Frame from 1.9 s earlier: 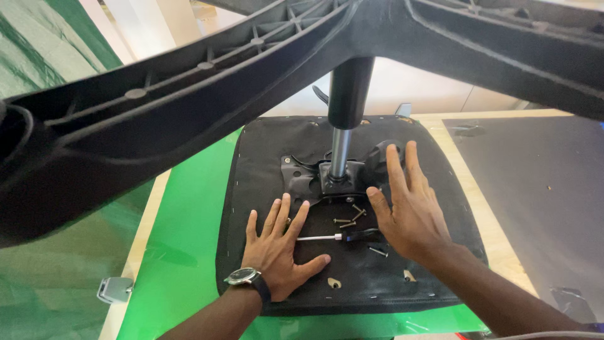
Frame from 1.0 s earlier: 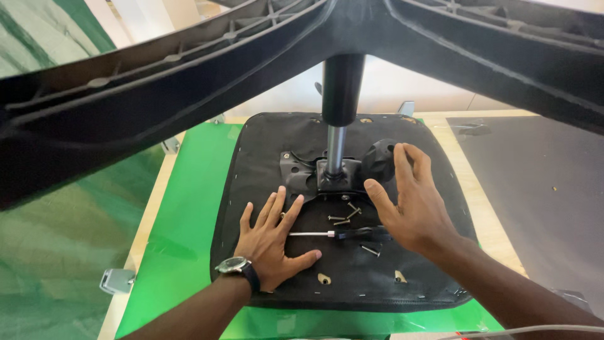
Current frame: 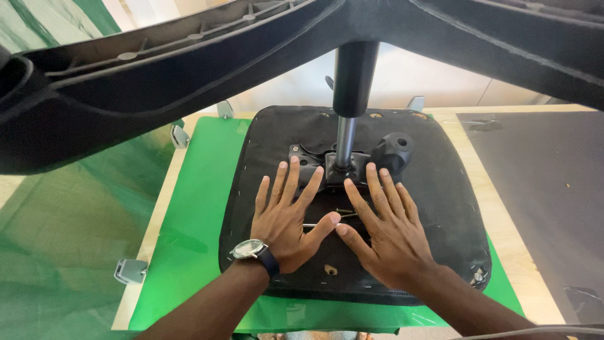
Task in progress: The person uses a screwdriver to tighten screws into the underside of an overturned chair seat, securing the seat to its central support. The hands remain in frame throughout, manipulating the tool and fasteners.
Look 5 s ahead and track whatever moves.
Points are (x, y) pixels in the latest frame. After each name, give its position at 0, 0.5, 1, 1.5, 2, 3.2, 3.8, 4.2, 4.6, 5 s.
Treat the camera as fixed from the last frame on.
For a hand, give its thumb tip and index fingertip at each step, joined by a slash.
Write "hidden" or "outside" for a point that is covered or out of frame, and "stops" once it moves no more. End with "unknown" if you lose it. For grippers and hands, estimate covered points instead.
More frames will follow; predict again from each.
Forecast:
black-handled screwdriver: (345, 226) (345, 226) (345, 226) (345, 226) (344, 220) (348, 195) (372, 204) (402, 182) (392, 194) (386, 199)
left hand: (335, 217)/(317, 167) (338, 214)/(313, 155) (333, 226)/(306, 169) (320, 248)/(310, 198) (315, 218)/(317, 213) (312, 207)/(313, 205) (331, 220)/(336, 215) (328, 222)/(325, 198) (338, 218)/(343, 209) (329, 214)/(329, 206)
right hand: (341, 229)/(350, 180) (342, 225)/(354, 174) (342, 226)/(355, 176) (340, 240)/(339, 196) (343, 241)/(340, 205) (379, 201)/(381, 197) (372, 185)/(351, 203) (381, 189)/(375, 179) (371, 204)/(369, 192) (364, 209)/(365, 197)

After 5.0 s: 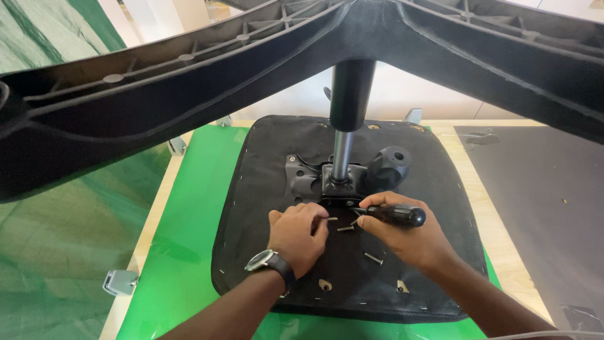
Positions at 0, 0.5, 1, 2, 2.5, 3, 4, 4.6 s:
black-handled screwdriver: (383, 213) (369, 238) (379, 225) (376, 219) (375, 219) (378, 216) (383, 208) (384, 209)
silver screw: (329, 218) (316, 219) (322, 237) (330, 282) (326, 283) (329, 280) stops
left hand: (325, 225)/(326, 217) (313, 218)/(312, 215) (318, 239)/(319, 234) (331, 292)/(332, 290) (325, 296)/(327, 291) (331, 287)/(331, 282) (333, 291)/(330, 288) (331, 293)/(324, 291)
right hand: (360, 222)/(362, 209) (340, 239)/(343, 235) (354, 223)/(355, 220) (350, 218)/(352, 213) (350, 217)/(352, 214) (351, 215)/(353, 212) (354, 205)/(356, 202) (355, 207)/(357, 202)

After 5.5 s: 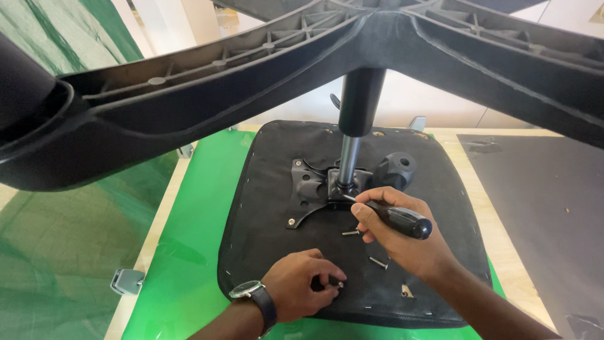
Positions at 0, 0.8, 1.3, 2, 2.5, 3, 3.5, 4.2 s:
black-handled screwdriver: (383, 211) (364, 201) (368, 200) (371, 217) stops
left hand: (333, 294)/(340, 281) (334, 292)/(333, 287) (336, 291)/(336, 280) (338, 309)/(336, 283) (334, 300)/(336, 292) (347, 303)/(340, 295) (349, 307)/(334, 299) (339, 299)/(337, 291)
right hand: (356, 209)/(356, 205) (347, 209)/(341, 195) (346, 207)/(345, 217) (349, 227)/(371, 256) (345, 232)/(362, 255) stops

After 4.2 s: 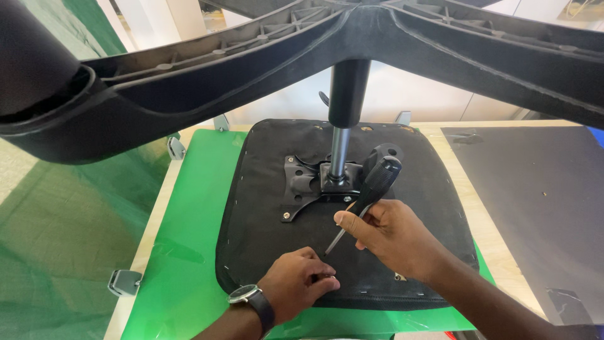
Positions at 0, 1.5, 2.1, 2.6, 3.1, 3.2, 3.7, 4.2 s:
black-handled screwdriver: (361, 205) (349, 221) (347, 222) (346, 223) (342, 225) (342, 225) (335, 234) (344, 229)
right hand: (338, 217)/(355, 240) (329, 235)/(340, 245) (332, 238)/(339, 248) (331, 242)/(339, 252) (325, 249)/(333, 257) (325, 251)/(335, 258) (323, 258)/(337, 262) (330, 255)/(331, 253)

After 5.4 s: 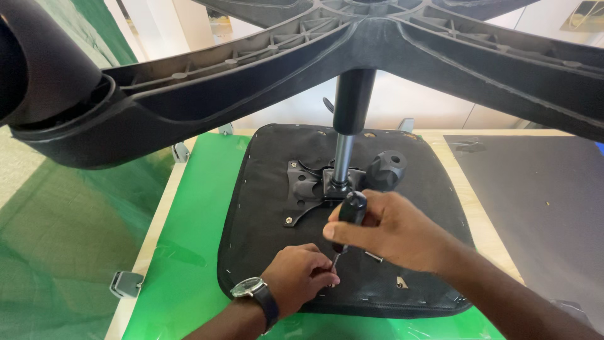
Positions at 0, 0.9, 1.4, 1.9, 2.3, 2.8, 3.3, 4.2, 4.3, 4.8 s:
left hand: (337, 280)/(331, 277) (331, 281)/(327, 279) (331, 281)/(325, 279) (334, 273)/(333, 270) (339, 274)/(327, 269) (335, 269)/(336, 268) (339, 269)/(333, 267) (332, 276)/(336, 264) (335, 274)/(340, 266) (343, 290)/(334, 275)
right hand: (328, 230)/(335, 231) (326, 225)/(333, 210) (327, 229)/(323, 200) (325, 223)/(338, 216) (324, 221)/(346, 200) (324, 225)/(328, 211) (338, 227)/(333, 204) (331, 225)/(338, 203) (331, 223)/(333, 199) (335, 228)/(331, 201)

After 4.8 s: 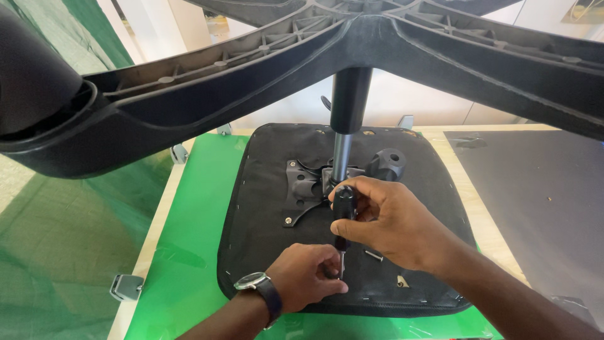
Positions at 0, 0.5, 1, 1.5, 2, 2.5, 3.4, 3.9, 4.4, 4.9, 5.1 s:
black-handled screwdriver: (342, 233) (339, 232) (339, 234) (344, 234) (345, 240) (347, 232) (356, 215) stops
left hand: (343, 290)/(334, 275) (335, 278)/(333, 275) (331, 281)/(331, 279) (334, 282)/(327, 282) (332, 280)/(331, 275) (337, 276)/(330, 268) (333, 285)/(326, 283) (333, 289)/(331, 279) (338, 284)/(320, 285) (331, 282)/(325, 281) (336, 285)/(322, 283)
right hand: (333, 228)/(329, 201) (331, 223)/(330, 202) (337, 230)/(330, 203) (323, 216)/(347, 218) (341, 242)/(340, 214) (343, 230)/(343, 198) (355, 213)/(360, 190) (352, 207)/(360, 186) (352, 211)/(360, 188) stops

